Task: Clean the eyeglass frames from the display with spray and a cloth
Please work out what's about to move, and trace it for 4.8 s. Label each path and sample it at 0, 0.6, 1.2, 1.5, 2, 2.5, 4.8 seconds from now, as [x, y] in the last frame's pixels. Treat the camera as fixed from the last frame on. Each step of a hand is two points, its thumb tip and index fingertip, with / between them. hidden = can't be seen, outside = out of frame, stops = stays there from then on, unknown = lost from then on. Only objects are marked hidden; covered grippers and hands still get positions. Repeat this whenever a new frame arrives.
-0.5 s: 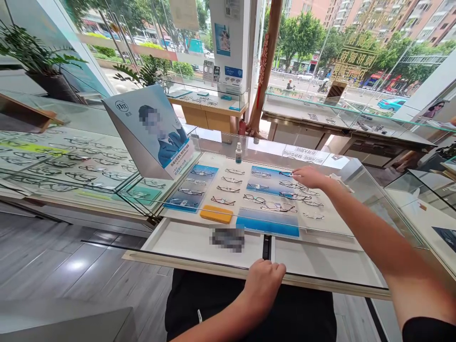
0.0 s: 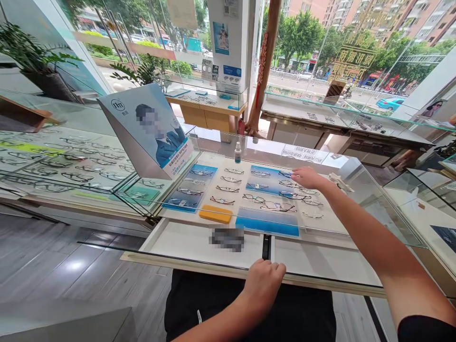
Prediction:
round black eyeglasses: [254, 199] [254, 199] [254, 199] [254, 199] [248, 207] [238, 239] [256, 190]
right hand: [291, 176]/[291, 179] [266, 246]/[274, 251] [255, 209]/[255, 206] [250, 206]/[253, 203] [246, 220]/[246, 212] [240, 246]/[243, 254] unknown

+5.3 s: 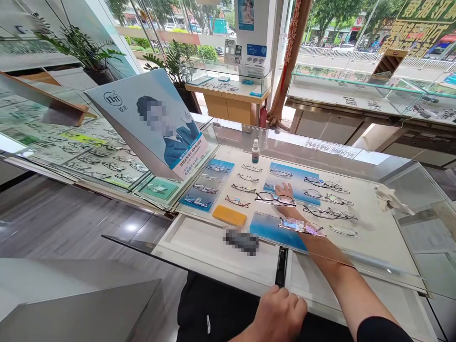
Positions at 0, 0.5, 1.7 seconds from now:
slim dark eyeglasses with tag: [273, 201] [268, 214] [276, 187]
left hand: [295, 301]/[294, 316] [297, 309]/[294, 319] [294, 325]/[295, 330]

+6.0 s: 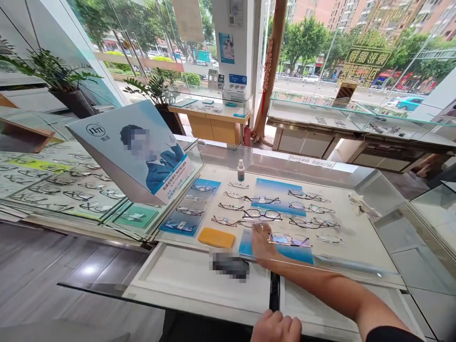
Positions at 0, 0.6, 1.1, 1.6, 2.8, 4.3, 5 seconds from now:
thin purple-rimmed eyeglasses: [259, 226] [274, 256] [265, 184] [266, 188] stops
left hand: [290, 316]/[289, 335] [289, 339]/outside outside outside [205, 281]/[203, 275] [215, 275]/[215, 271] [227, 216]/[229, 217]
right hand: [251, 245]/[246, 233] [291, 287]/[275, 268] [267, 186]/[264, 188] [266, 192]/[264, 198] [304, 341]/[298, 322] [329, 266]/[341, 249] [327, 265]/[338, 247]

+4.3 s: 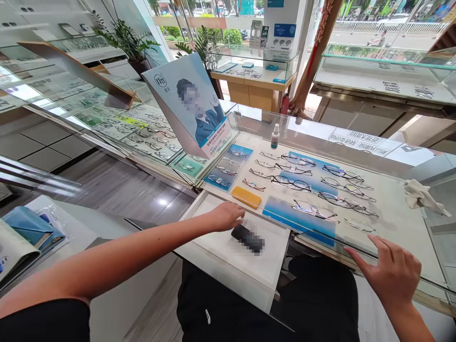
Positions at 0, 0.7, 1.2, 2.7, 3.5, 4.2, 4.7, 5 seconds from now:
small spray bottle: [275, 137] [275, 137] [275, 137] [275, 137] [275, 137] [245, 135] [222, 134] [214, 146]
red-rimmed eyeglasses: [254, 185] [254, 185] [256, 181] [253, 169] stops
left hand: [241, 221]/[241, 219] [254, 180]/[256, 181] [256, 180]/[255, 182] [250, 168]/[249, 170] [252, 171]/[250, 174] unknown

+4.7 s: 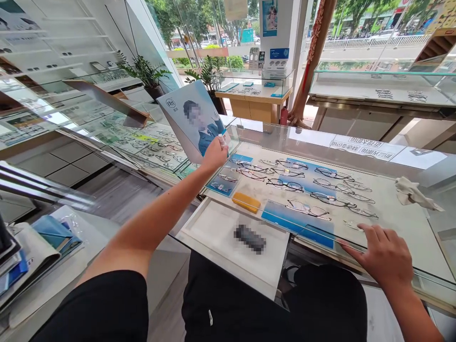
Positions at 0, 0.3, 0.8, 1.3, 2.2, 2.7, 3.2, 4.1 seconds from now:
small spray bottle: [222, 143] [215, 154] [214, 158] [214, 158] [214, 158] [214, 158] [214, 158] hidden
thin metal eyeglasses: hidden hidden hidden hidden [266, 163] [266, 168] [250, 179] [259, 171]
left hand: [227, 147]/[227, 143] [218, 158]/[217, 152] [233, 195]/[236, 191] [258, 224]/[268, 218] [263, 169]/[264, 171] [266, 170]/[265, 172] [258, 187]/[258, 188] [253, 177]/[249, 178]

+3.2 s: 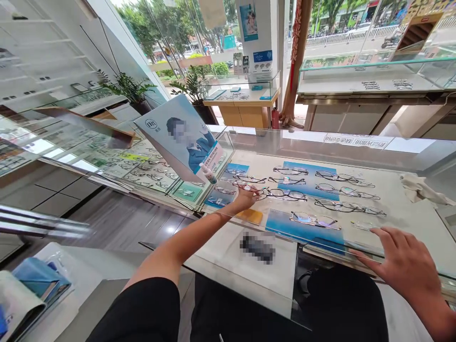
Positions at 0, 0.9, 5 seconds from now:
thin metal eyeglasses: [249, 190] [258, 186] [255, 170]
left hand: [259, 197]/[259, 197] [253, 194]/[249, 195] [211, 176]/[206, 174]

